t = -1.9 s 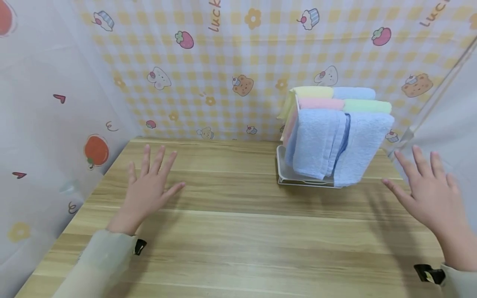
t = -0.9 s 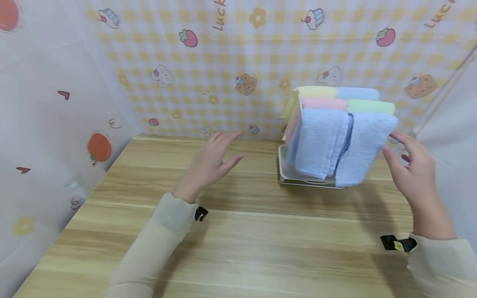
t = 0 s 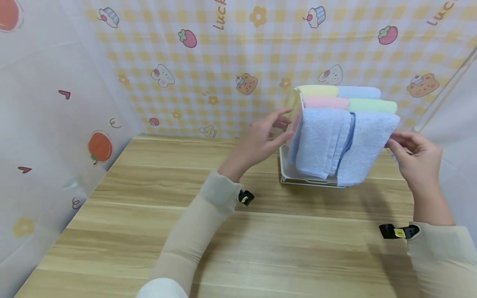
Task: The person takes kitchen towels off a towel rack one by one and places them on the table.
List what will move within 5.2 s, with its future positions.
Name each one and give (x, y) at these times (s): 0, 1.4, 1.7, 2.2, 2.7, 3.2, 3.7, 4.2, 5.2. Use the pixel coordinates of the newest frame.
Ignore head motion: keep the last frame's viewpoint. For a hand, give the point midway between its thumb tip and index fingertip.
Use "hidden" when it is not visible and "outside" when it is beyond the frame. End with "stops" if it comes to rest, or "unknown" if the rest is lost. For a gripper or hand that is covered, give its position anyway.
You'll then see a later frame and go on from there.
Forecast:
light blue towel: (323, 142) (324, 141) (324, 141) (327, 130) (326, 109) (310, 91) (289, 86) (261, 106) (197, 146)
left hand: (291, 120) (320, 117) (320, 116) (321, 103) (309, 86) (284, 75) (258, 73) (239, 89) (174, 125)

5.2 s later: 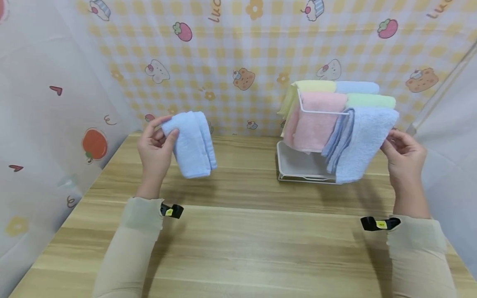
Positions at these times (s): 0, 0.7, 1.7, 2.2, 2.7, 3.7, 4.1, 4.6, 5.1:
light blue towel: (192, 143) (173, 165) (181, 163) (178, 166) stops
left hand: (169, 122) (160, 141) (173, 140) (168, 145) (158, 145) (209, 147) (244, 153) (281, 142) (312, 145)

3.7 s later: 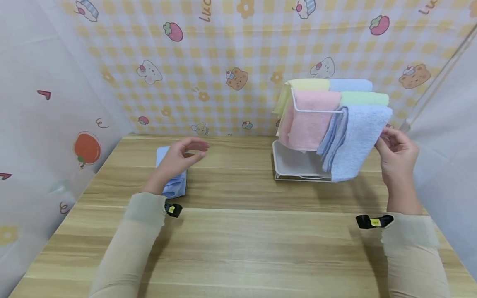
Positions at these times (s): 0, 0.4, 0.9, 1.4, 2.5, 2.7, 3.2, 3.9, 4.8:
left hand: (203, 149) (239, 154) (276, 142) (307, 145) (355, 121) (360, 118) (364, 115) (356, 116) (347, 111)

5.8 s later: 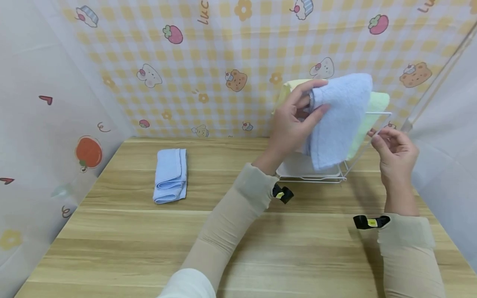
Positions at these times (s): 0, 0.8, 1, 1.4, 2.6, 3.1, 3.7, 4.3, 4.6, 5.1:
light blue towel: (338, 118) (309, 107) (301, 102) (286, 103) (239, 134) (209, 154) (197, 170) (197, 167) stops
left hand: (325, 94) (288, 90) (275, 85) (260, 89) (224, 114) (198, 131) (188, 141) (188, 139) (190, 140) (192, 142)

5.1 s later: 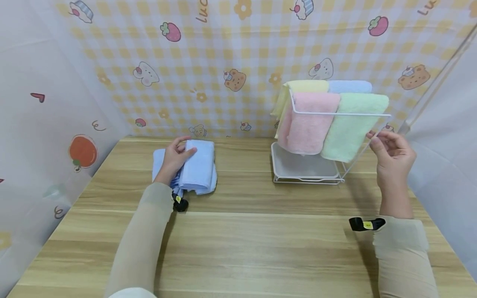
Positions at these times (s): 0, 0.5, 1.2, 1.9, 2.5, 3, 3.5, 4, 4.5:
left hand: (189, 142) (190, 142) (178, 146) (189, 139) (219, 119) (251, 98) (283, 82) (309, 91) (313, 98)

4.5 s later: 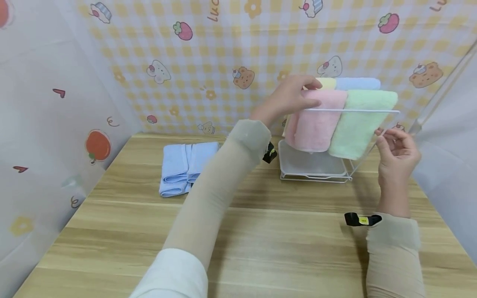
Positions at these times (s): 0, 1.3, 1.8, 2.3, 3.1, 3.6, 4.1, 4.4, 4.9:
pink towel: (315, 121) (315, 121) (314, 122) (315, 121) (321, 114) (323, 112) (327, 99) (327, 92) (325, 72)
left hand: (320, 95) (316, 93) (312, 99) (314, 100) (322, 90) (323, 87) (322, 73) (320, 67) (308, 51)

